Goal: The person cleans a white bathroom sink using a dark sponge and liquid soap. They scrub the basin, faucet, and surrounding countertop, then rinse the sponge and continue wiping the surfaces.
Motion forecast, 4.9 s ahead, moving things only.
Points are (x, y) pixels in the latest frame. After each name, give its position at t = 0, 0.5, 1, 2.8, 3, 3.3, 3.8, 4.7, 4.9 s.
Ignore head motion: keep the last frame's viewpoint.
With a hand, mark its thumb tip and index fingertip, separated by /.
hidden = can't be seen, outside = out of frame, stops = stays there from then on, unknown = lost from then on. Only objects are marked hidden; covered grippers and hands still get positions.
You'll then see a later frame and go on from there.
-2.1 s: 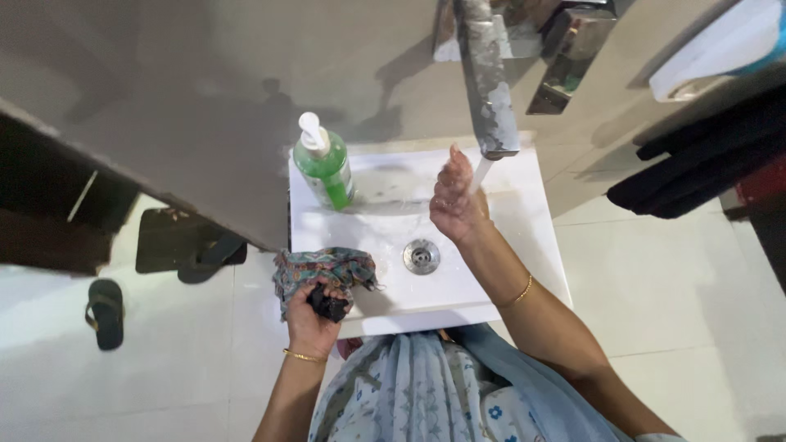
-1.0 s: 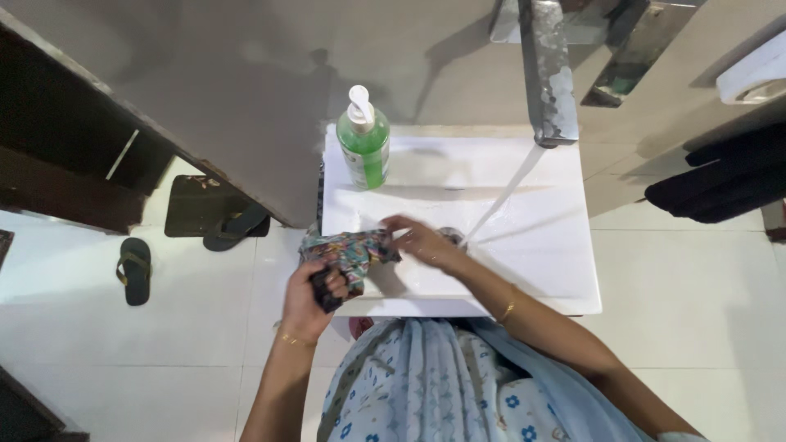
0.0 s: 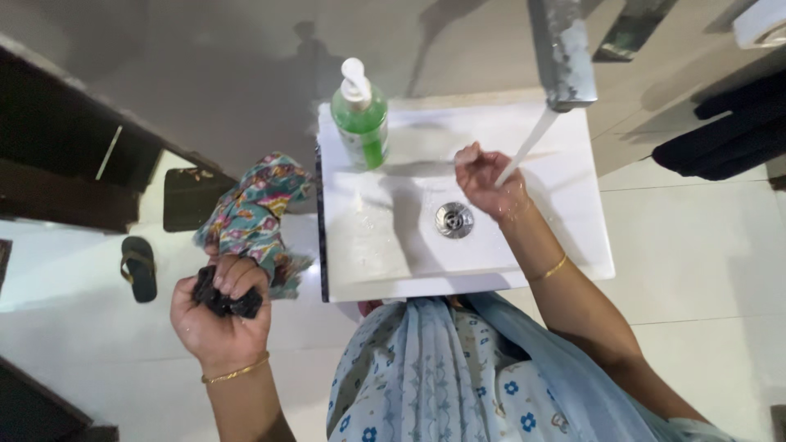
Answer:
colorful patterned cloth: (254, 219) (259, 234) (306, 211) hidden outside outside hidden hidden hidden
dark scrub sponge: (227, 296) (235, 310) (275, 289) (673, 217) (641, 212) (584, 194) (467, 211) (480, 205) (480, 190)
left hand: (192, 280)/(206, 257) (202, 294)/(215, 271) (251, 259)/(271, 240) (664, 181)/(686, 192) (626, 173)/(651, 183) (551, 158)/(584, 164) (430, 188)/(465, 188) (478, 183)/(485, 194) (481, 182)/(492, 185)
right hand: (481, 155)/(473, 149) (473, 214)/(480, 221) (583, 86)/(596, 71) unknown

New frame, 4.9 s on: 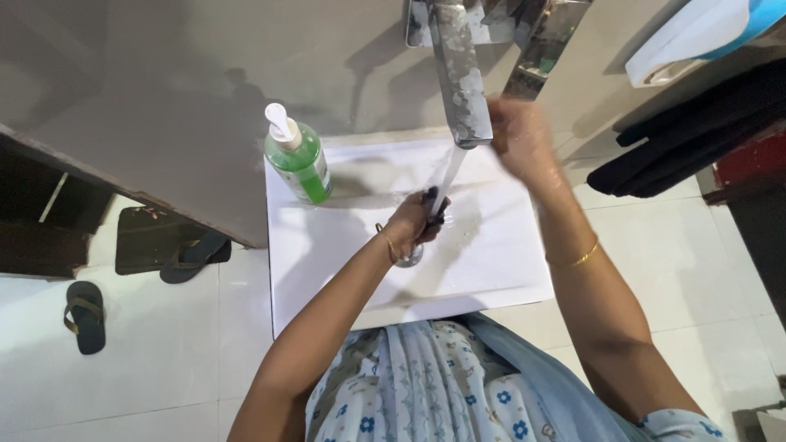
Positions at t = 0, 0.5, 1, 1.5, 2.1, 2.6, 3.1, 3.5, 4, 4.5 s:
dark scrub sponge: (432, 207) (422, 178) (436, 142) (406, 155) (414, 155) (387, 146) (450, 136) (412, 135) (334, 154) (405, 134)
green liquid soap pump bottle: (298, 161) (298, 161) (298, 161) (309, 164) (285, 253) (281, 242) (310, 229) (314, 227) (306, 232) (299, 240)
left hand: (433, 199)/(444, 202) (413, 163)/(423, 167) (351, 197)/(346, 203) (348, 182)/(293, 160) (332, 262)/(302, 242) (325, 255)/(294, 235) (347, 243)/(325, 223) (350, 240)/(327, 220) (349, 247)/(327, 228) (341, 255)/(313, 235)
right hand: (476, 126)/(470, 109) (431, 177)/(424, 175) (416, 170)/(429, 140) (382, 200)/(402, 167) (381, 192)/(406, 152) (357, 173)/(377, 140) (415, 138)/(440, 116) (402, 158)/(410, 135) (332, 186)/(332, 153) (362, 163)/(398, 128)

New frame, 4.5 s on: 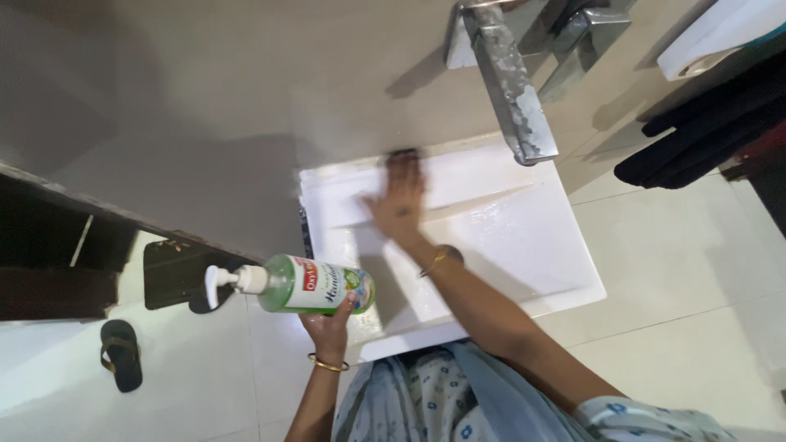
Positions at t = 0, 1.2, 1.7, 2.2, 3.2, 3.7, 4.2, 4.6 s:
dark scrub sponge: (403, 163) (473, 153) (352, 164) (452, 146) (330, 176) (316, 201) (313, 196) (346, 173)
green liquid soap pump bottle: (309, 286) (303, 274) (247, 275) (273, 208) (236, 219) (238, 216) (238, 209) (254, 196)
left hand: (352, 296)/(323, 278) (322, 283)/(299, 264) (266, 280)/(241, 265) (308, 212)/(258, 187) (276, 218)/(201, 205) (277, 214)/(211, 199) (280, 211)/(202, 192) (297, 201)/(234, 178)
right hand: (363, 198)/(395, 158) (437, 166)/(458, 143) (323, 193)/(339, 155) (408, 165)/(435, 138) (320, 218)/(324, 180) (312, 249)/(300, 207) (321, 251)/(318, 206) (337, 214)/(353, 174)

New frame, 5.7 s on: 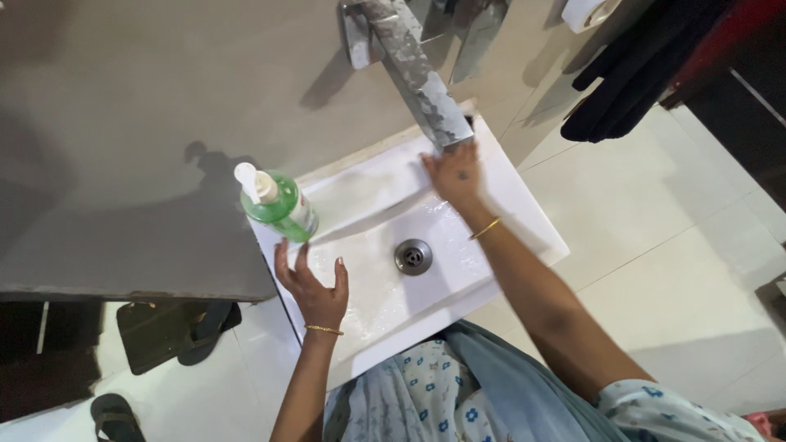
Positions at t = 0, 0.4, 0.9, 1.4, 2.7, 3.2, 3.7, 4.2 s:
dark scrub sponge: (464, 130) (460, 133) (363, 172) (368, 169) (416, 147) (470, 105) (368, 160) (281, 187)
green liquid soap pump bottle: (281, 206) (281, 206) (281, 206) (281, 206) (281, 206) (281, 206) (279, 200) (221, 251)
left hand: (340, 258)/(306, 243) (351, 261)/(348, 262) (350, 264)/(346, 266) (351, 263)/(347, 264) (352, 265)/(348, 268) (350, 262)/(333, 258) (326, 213)/(271, 196) (291, 259)/(255, 243)
right hand: (417, 164)/(436, 137) (420, 169)/(444, 134) (362, 196)/(362, 163) (368, 184)/(361, 167) (417, 149)/(403, 139) (445, 124)/(442, 122) (380, 165)/(368, 158) (294, 195)/(282, 187)

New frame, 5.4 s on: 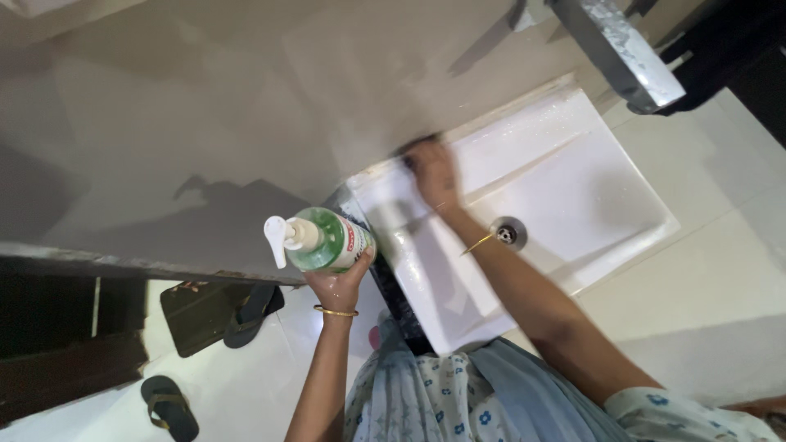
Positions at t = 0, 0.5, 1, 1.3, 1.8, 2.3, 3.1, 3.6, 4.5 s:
dark scrub sponge: (420, 151) (502, 119) (529, 79) (453, 121) (540, 92) (534, 77) (464, 118) (512, 105) (400, 174)
green liquid soap pump bottle: (329, 242) (327, 238) (352, 225) (348, 225) (352, 224) (346, 224) (353, 219) (364, 217) (331, 246)
left hand: (369, 249)/(339, 230) (366, 246)/(337, 226) (382, 241)/(353, 214) (379, 244)/(355, 213) (380, 246)/(353, 215) (377, 245)/(350, 214) (381, 241)/(357, 210) (389, 239)/(366, 210) (369, 256)/(339, 237)
right hand: (415, 166)/(406, 158) (498, 127)/(496, 116) (510, 91)/(534, 80) (457, 127)/(480, 111) (545, 70)/(559, 68) (504, 85)/(533, 70) (471, 112)/(491, 100) (511, 84)/(532, 83) (378, 201)/(386, 165)

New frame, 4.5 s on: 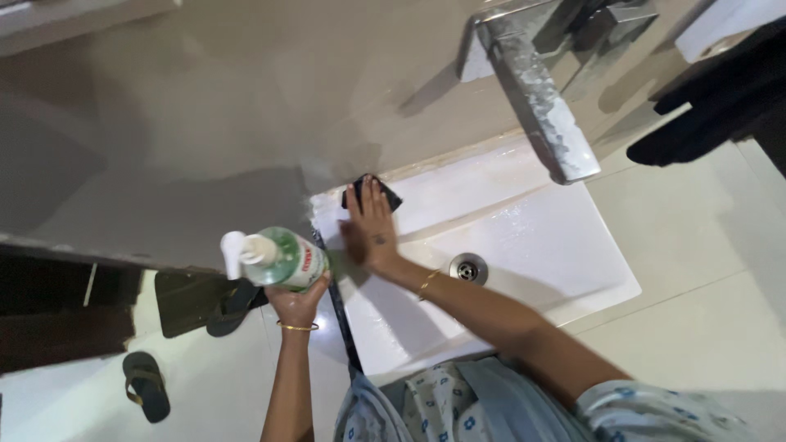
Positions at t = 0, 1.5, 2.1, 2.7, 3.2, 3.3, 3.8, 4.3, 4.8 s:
dark scrub sponge: (371, 195) (428, 179) (465, 181) (405, 182) (420, 180) (416, 180) (489, 197) (482, 200) (519, 192)
green liquid soap pump bottle: (286, 260) (268, 283) (285, 252) (317, 226) (306, 229) stops
left hand: (327, 273)/(300, 251) (306, 291)/(273, 271) (328, 259)/(292, 240) (355, 242)/(306, 214) (377, 276)/(315, 260) (377, 280)/(319, 263) (400, 286)/(380, 264) (390, 286)/(379, 270) (359, 287)/(332, 272)
right hand: (346, 219)/(357, 185) (409, 202)/(409, 180) (445, 201)/(451, 182) (415, 194)/(398, 183) (425, 199)/(414, 187) (421, 199)/(410, 187) (492, 200)/(483, 192) (489, 214)/(483, 205) (524, 202)/(517, 194)

